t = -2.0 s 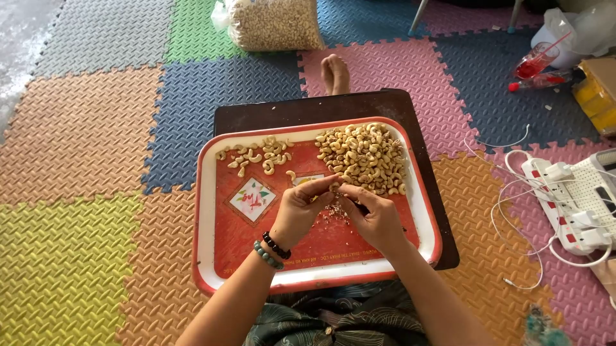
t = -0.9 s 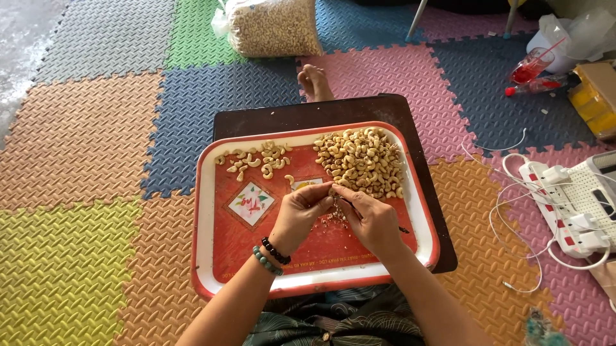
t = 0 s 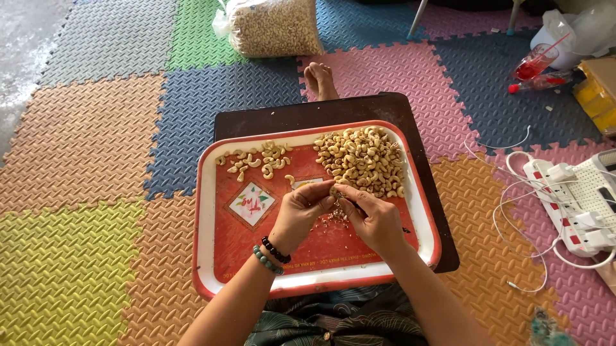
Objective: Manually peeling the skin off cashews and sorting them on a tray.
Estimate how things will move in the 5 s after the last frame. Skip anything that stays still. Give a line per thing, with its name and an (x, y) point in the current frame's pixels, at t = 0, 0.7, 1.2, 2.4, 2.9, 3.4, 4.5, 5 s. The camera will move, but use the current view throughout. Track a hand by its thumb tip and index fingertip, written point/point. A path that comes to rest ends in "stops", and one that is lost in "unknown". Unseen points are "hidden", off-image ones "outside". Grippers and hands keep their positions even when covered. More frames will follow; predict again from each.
small dark peeling knife: (364, 212) (371, 212) (383, 207) (368, 210) (368, 211) (366, 212) stops
left hand: (332, 198)/(331, 182) (333, 199)/(330, 185) (318, 180)/(326, 167) (331, 191)/(331, 182) (332, 195)/(330, 188) (331, 194)/(329, 185) (325, 191)/(325, 177) (322, 190)/(324, 183)
right hand: (339, 200)/(334, 185) (349, 201)/(338, 186) (359, 190)/(354, 179) (344, 195)/(338, 185) (342, 196)/(336, 187) (339, 198)/(335, 185) (339, 198)/(333, 190) (336, 201)/(331, 191)

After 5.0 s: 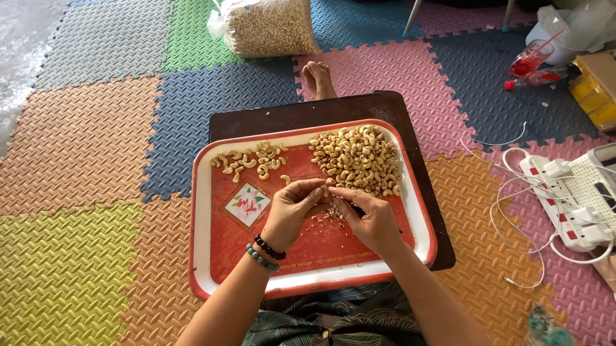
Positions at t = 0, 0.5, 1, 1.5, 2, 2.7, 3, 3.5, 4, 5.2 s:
small dark peeling knife: (360, 210) (361, 210) (368, 208) (359, 210) (359, 210) (367, 208) (363, 209) (368, 209) (376, 205) (368, 209)
cashew nut: (325, 191) (329, 189) (329, 190) (329, 191) (329, 190) (334, 186) (331, 185) (332, 187) (290, 152) (290, 152)
left hand: (319, 190)/(321, 182) (326, 198)/(326, 181) (327, 199)/(326, 184) (329, 201)/(328, 185) (329, 200)/(327, 186) (327, 194)/(329, 181) (326, 190)/(328, 177) (330, 193)/(328, 182) (332, 186)/(333, 181) (334, 194)/(332, 184)
right hand: (332, 200)/(328, 190) (333, 203)/(330, 186) (341, 201)/(330, 190) (335, 199)/(327, 188) (333, 199)/(327, 186) (345, 192)/(338, 182) (336, 196)/(331, 182) (344, 194)/(337, 184) (353, 187)/(348, 178) (339, 197)/(333, 187)

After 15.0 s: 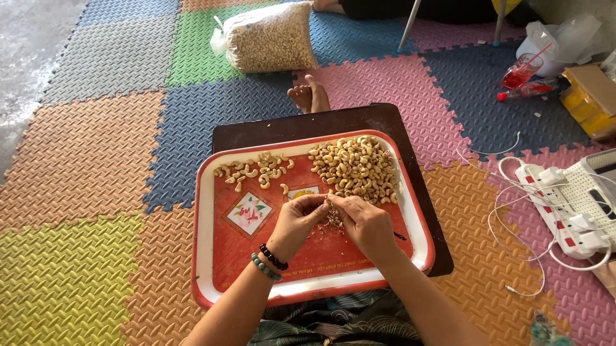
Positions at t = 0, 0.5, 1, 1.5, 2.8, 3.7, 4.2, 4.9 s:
small dark peeling knife: (366, 218) (361, 219) (364, 219) (366, 215) (379, 212) (359, 215) stops
cashew nut: (328, 199) (328, 198) (327, 199) (330, 200) (279, 184) stops
left hand: (329, 205)/(329, 197) (326, 205)/(325, 197) (329, 205)/(327, 198) (330, 206)/(329, 201) (332, 193)/(335, 189) (333, 206)/(328, 191) (334, 207)/(327, 194) (328, 205)/(329, 192)
right hand: (337, 206)/(328, 200) (334, 208)/(330, 195) (334, 206)/(329, 196) (341, 200)/(335, 191) (352, 196)/(347, 187) (331, 206)/(326, 195) stops

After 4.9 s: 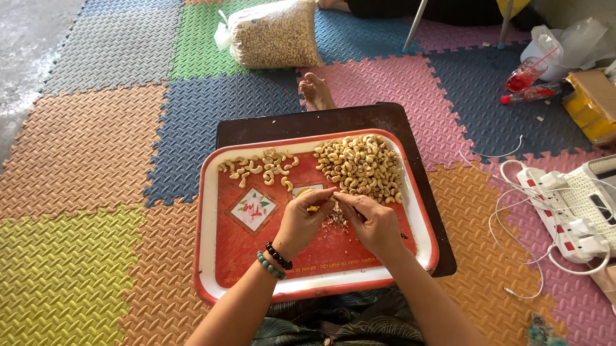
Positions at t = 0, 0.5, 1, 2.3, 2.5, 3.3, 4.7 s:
left hand: (333, 202)/(334, 189) (332, 203)/(328, 176) (326, 197)/(332, 186) (328, 194)/(330, 185) (330, 199)/(330, 186) (331, 204)/(332, 193) (330, 199)/(331, 192)

